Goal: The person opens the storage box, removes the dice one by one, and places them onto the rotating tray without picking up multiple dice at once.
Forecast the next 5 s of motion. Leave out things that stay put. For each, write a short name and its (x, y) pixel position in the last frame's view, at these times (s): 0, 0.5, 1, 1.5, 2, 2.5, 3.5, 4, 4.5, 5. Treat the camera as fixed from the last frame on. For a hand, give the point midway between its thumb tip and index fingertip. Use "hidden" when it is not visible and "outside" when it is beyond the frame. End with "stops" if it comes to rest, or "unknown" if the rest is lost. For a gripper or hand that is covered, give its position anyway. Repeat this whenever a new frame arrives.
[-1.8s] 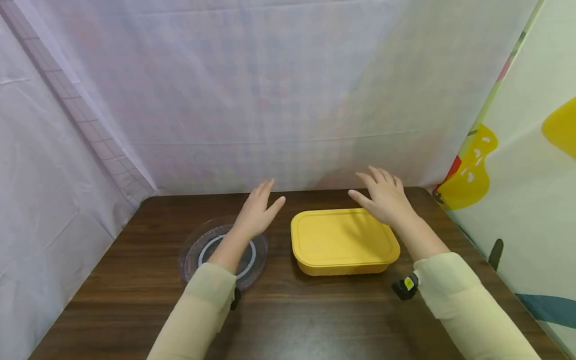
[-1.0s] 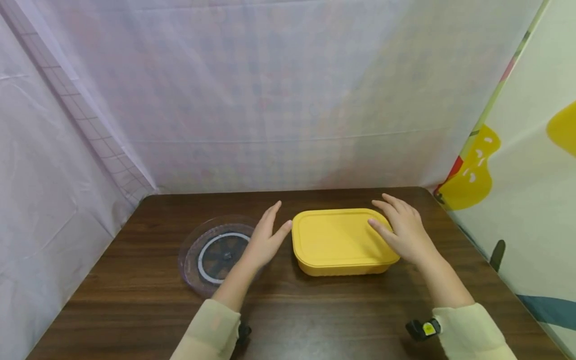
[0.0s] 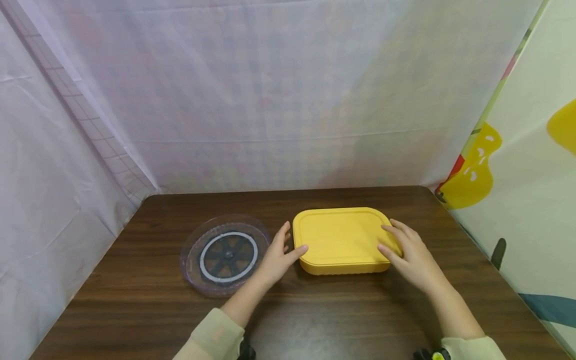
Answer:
yellow plastic lid: (347, 235) (347, 235) (347, 235) (347, 235) (347, 235) (347, 235) (346, 227) (349, 214) (350, 208) (355, 195)
left hand: (305, 231) (308, 239) (310, 243) (310, 243) unknown
right hand: (385, 235) (385, 242) (383, 249) (385, 254) (386, 254) (386, 252) (384, 246) (389, 234) (393, 227) (400, 221)

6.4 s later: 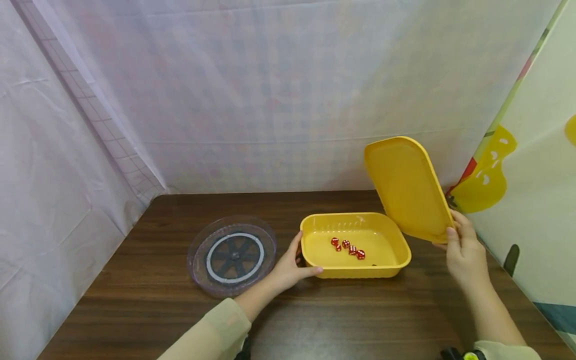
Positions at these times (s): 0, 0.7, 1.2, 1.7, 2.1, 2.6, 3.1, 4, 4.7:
yellow plastic lid: (409, 188) (433, 197) (435, 208) (433, 220) (433, 235) (431, 240) stops
right hand: (452, 218) (478, 224) (479, 229) (477, 235) (477, 248) (468, 253) (459, 262) (457, 262) (455, 252)

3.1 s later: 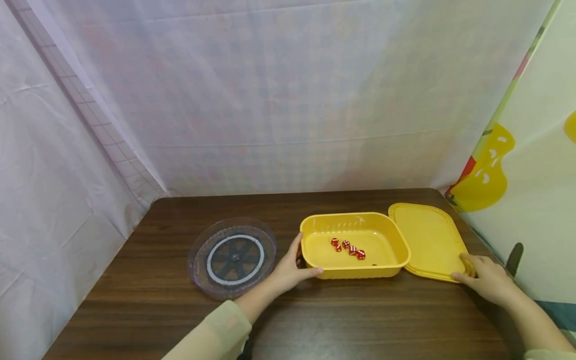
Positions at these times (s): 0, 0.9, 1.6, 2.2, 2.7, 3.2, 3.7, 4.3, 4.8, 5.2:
left hand: (318, 247) (319, 246) (317, 244) (310, 243) (287, 239) (263, 239) (237, 241) (211, 244) (203, 251) (205, 255)
right hand: (460, 261) (458, 261) (455, 251) (442, 233) (421, 229) (406, 231) (389, 236) (377, 244) (371, 249) (369, 252)

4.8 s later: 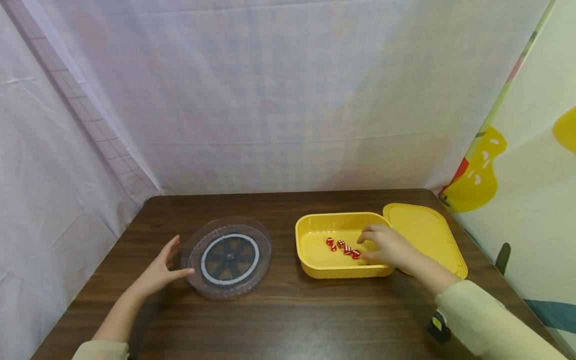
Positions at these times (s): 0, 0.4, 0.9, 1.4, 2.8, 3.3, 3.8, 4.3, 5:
red die with white dots: (356, 254) (356, 254) (356, 254) (355, 251) (345, 239) (333, 237) (321, 240) (308, 243) (282, 250)
right hand: (366, 248) (363, 252) (363, 253) (364, 250) (353, 238) (341, 238) (330, 241) (317, 243) (294, 250)

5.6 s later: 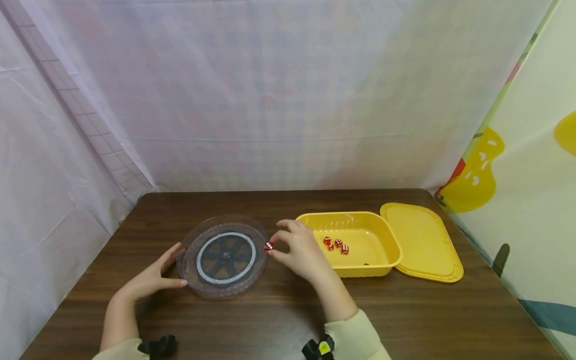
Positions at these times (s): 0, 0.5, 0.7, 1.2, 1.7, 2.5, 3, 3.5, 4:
red die with white dots: (268, 246) (262, 252) (259, 255) (256, 261) (253, 268) stops
right hand: (278, 247) (273, 251) (270, 254) (267, 261) (266, 263) (270, 255) (278, 250) (290, 245) (304, 240)

